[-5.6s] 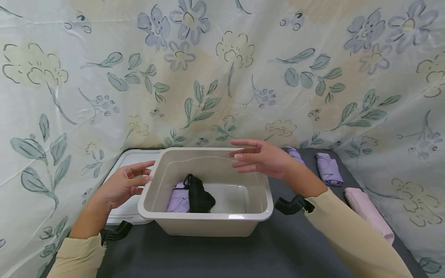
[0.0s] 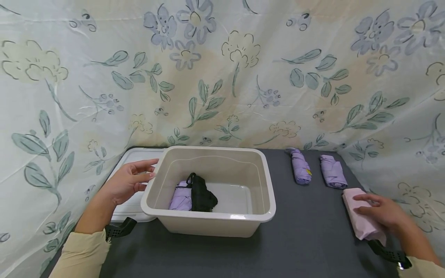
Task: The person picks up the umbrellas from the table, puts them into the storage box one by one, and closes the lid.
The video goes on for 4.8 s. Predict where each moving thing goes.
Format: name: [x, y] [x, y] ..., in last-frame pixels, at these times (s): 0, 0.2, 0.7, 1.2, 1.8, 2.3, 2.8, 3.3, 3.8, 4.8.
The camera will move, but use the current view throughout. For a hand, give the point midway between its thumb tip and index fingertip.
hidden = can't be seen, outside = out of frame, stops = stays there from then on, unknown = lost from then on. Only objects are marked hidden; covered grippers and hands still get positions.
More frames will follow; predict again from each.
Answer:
pink folded umbrella: [362, 214] [357, 210] [343, 201] [331, 196] [320, 191] [312, 184] [299, 175] [278, 172] [256, 173] [225, 173]
right hand: [357, 204] [353, 199] [340, 187] [328, 181] [321, 178] [315, 171] [302, 161] [281, 158] [258, 160] [221, 161]

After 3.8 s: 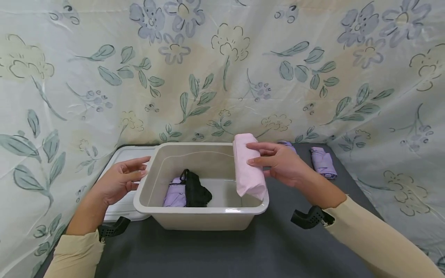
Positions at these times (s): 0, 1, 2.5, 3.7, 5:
pink folded umbrella: [248, 166] [217, 167] [199, 186] [201, 191] [210, 190]
right hand: [250, 153] [213, 155] [193, 180] [193, 182] [200, 173]

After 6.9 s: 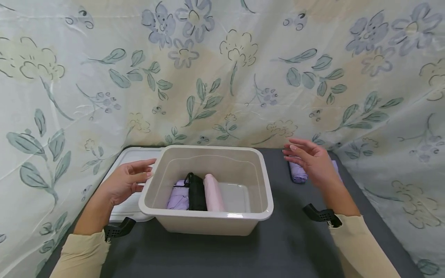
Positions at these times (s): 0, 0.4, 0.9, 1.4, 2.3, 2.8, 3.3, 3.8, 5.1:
lilac folded umbrella: [336, 168] [336, 168] [336, 168] [336, 168] [327, 167] [326, 169] stops
right hand: [291, 144] [319, 147] [334, 153] [336, 161] [332, 165] [331, 166] [331, 166] [330, 166] [328, 168]

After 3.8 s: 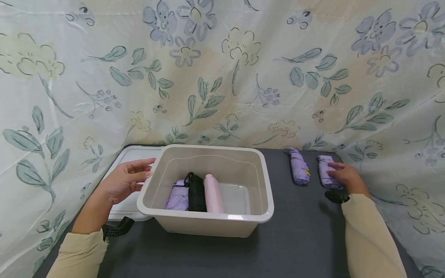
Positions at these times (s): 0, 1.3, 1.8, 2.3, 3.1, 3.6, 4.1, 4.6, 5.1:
lilac folded umbrella: [329, 171] [327, 173] [325, 175] [326, 176] [324, 178] [314, 175] [306, 172] [297, 167] [285, 162]
right hand: [333, 168] [331, 170] [328, 171] [328, 173] [326, 172] [315, 168] [309, 164] [299, 158] [285, 151]

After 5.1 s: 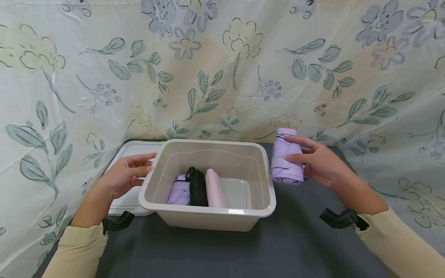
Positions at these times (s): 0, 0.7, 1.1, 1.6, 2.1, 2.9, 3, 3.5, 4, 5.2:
lilac folded umbrella: [287, 157] [256, 158] [243, 160] [232, 166] [226, 174] [222, 182] [222, 182] [222, 184] [234, 190] [234, 190]
right hand: [287, 146] [253, 149] [240, 151] [227, 158] [221, 167] [217, 175] [216, 175] [217, 178] [223, 176] [254, 141]

